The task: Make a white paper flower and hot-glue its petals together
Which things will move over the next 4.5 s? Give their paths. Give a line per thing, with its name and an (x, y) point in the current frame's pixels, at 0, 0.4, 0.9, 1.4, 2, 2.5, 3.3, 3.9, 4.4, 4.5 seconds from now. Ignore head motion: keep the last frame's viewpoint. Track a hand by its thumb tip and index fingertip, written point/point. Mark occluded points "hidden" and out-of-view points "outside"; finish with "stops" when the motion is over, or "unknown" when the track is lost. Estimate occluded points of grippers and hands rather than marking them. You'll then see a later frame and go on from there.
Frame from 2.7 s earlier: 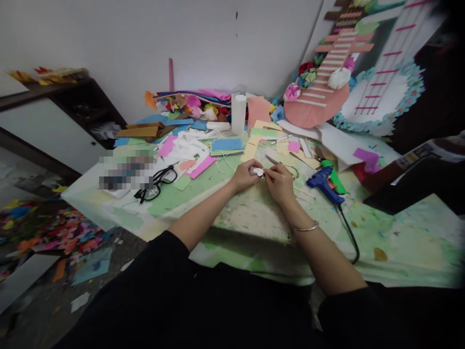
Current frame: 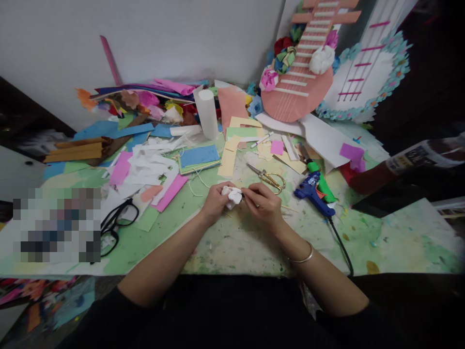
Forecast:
white paper flower: (232, 197) (231, 196) (223, 184) (234, 190) (243, 193) (246, 193) (244, 205) (242, 204) stops
thin wooden skewer: (267, 201) (265, 200) (276, 190) (269, 190) (272, 189) (274, 190) (264, 195) (263, 198) (263, 196) (261, 193)
left hand: (238, 196)/(237, 193) (238, 197)/(237, 193) (224, 181)/(223, 176) (238, 193)/(238, 180) (237, 192)/(246, 180) (245, 201)/(244, 181) (243, 199)/(243, 189) (243, 198)/(237, 187) stops
right hand: (247, 194)/(238, 192) (246, 195)/(237, 190) (265, 182)/(262, 172) (248, 181)/(250, 180) (251, 177)/(254, 176) (255, 179)/(258, 178) (244, 189)/(244, 186) stops

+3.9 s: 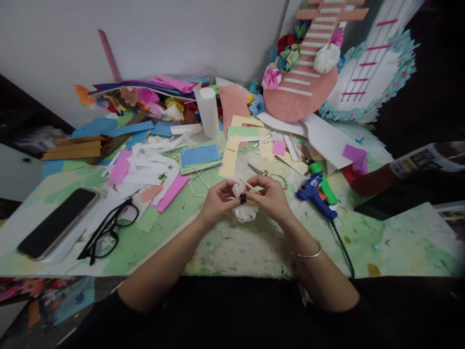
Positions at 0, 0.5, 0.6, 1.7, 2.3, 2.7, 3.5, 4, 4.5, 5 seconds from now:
thin wooden skewer: (265, 201) (265, 198) (264, 195) (263, 198) (261, 197) (270, 195) (272, 193) stops
left hand: (245, 200)/(239, 189) (245, 200)/(243, 187) (245, 200)/(243, 188) (241, 196)/(236, 195) (241, 200)/(238, 195) (240, 190)/(239, 191) (239, 190)/(239, 194) (240, 190)/(238, 196) (242, 194)/(241, 195) (241, 196)/(242, 196)
right hand: (241, 194)/(246, 190) (244, 192)/(247, 189) (244, 192)/(247, 188) (243, 191)/(238, 191) (251, 193)/(237, 187) (247, 193)/(235, 189) (247, 193)/(238, 193) (246, 194)/(237, 193) (248, 194)/(246, 195) (248, 194)/(246, 194)

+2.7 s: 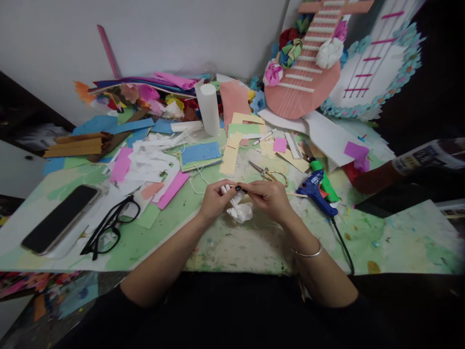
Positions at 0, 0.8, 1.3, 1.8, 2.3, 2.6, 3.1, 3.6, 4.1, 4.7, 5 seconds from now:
left hand: (241, 187)/(240, 188) (240, 187)/(239, 191) (241, 187)/(239, 193) (243, 191)/(241, 192) (241, 193)/(243, 193) stops
right hand: (248, 190)/(235, 186) (247, 190)/(239, 190) (247, 190)/(238, 190) (249, 191)/(246, 192) (248, 191)/(247, 191) (249, 192)/(246, 192) (247, 192)/(245, 195) (247, 192)/(242, 194) (248, 196)/(244, 198) stops

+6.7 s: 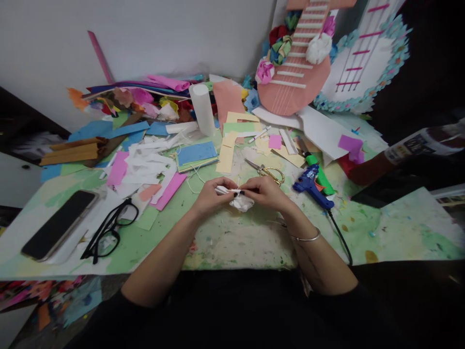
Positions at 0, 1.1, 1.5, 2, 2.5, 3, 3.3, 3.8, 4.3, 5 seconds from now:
white paper flower: (240, 200) (237, 195) (237, 195) (237, 195) (237, 195) (236, 194) (235, 193) (234, 191) (235, 190) (231, 190)
right hand: (242, 192)/(237, 196) (241, 189)/(235, 188) stops

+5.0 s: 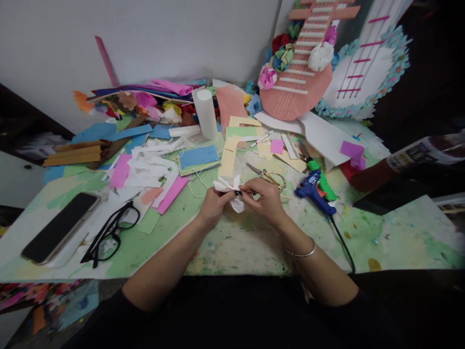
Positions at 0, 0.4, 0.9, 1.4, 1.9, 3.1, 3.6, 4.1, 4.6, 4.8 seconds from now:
white paper flower: (234, 195) (233, 195) (233, 194) (232, 194) (235, 191) (239, 197) (245, 202) stops
left hand: (240, 193)/(239, 186) (239, 194)/(237, 187) (239, 194)/(237, 187) (238, 194)/(235, 187) (236, 190)/(235, 183) (244, 204)/(238, 190) (237, 196)/(231, 182) (239, 195)/(236, 187) (241, 204)/(241, 194) (241, 204)/(240, 195)
right hand: (244, 191)/(240, 193) (243, 191)/(238, 193) (243, 191)/(238, 194) (243, 191)/(236, 194) (252, 186)/(238, 173) (249, 187)/(255, 191) (243, 191)/(247, 190) (242, 193)/(238, 189) (246, 190)/(247, 191) (247, 189)/(248, 190)

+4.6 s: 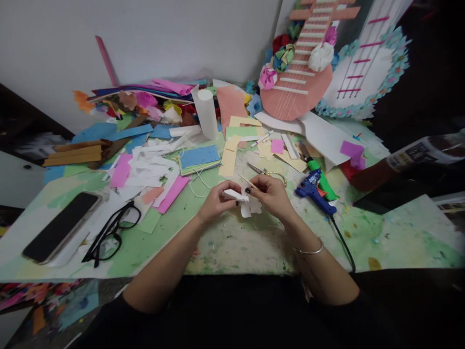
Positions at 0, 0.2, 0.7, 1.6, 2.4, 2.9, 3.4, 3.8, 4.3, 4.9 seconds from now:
white paper flower: (246, 202) (246, 201) (242, 195) (239, 191) (239, 192) (248, 211) (248, 211) (248, 209) (249, 205) (242, 216)
thin wooden skewer: (261, 192) (262, 191) (272, 190) (261, 193) (269, 188) (269, 192) (270, 191) (268, 191) (263, 191) (260, 197)
left hand: (242, 204)/(241, 193) (242, 204)/(241, 195) (242, 197)/(236, 189) (239, 193)/(233, 188) (236, 193)/(230, 189) (242, 211)/(245, 204) (241, 212)/(246, 206) (243, 210)/(246, 205) (236, 198)/(239, 195) (242, 196)/(228, 186)
right hand: (247, 190)/(248, 191) (247, 188)/(248, 189) (255, 179)/(251, 180) (244, 192)/(243, 193) (253, 180)/(250, 185) (259, 188)/(249, 190) (259, 189)/(250, 189) (263, 191)/(248, 188) (262, 191)/(246, 187) (254, 197)/(234, 192)

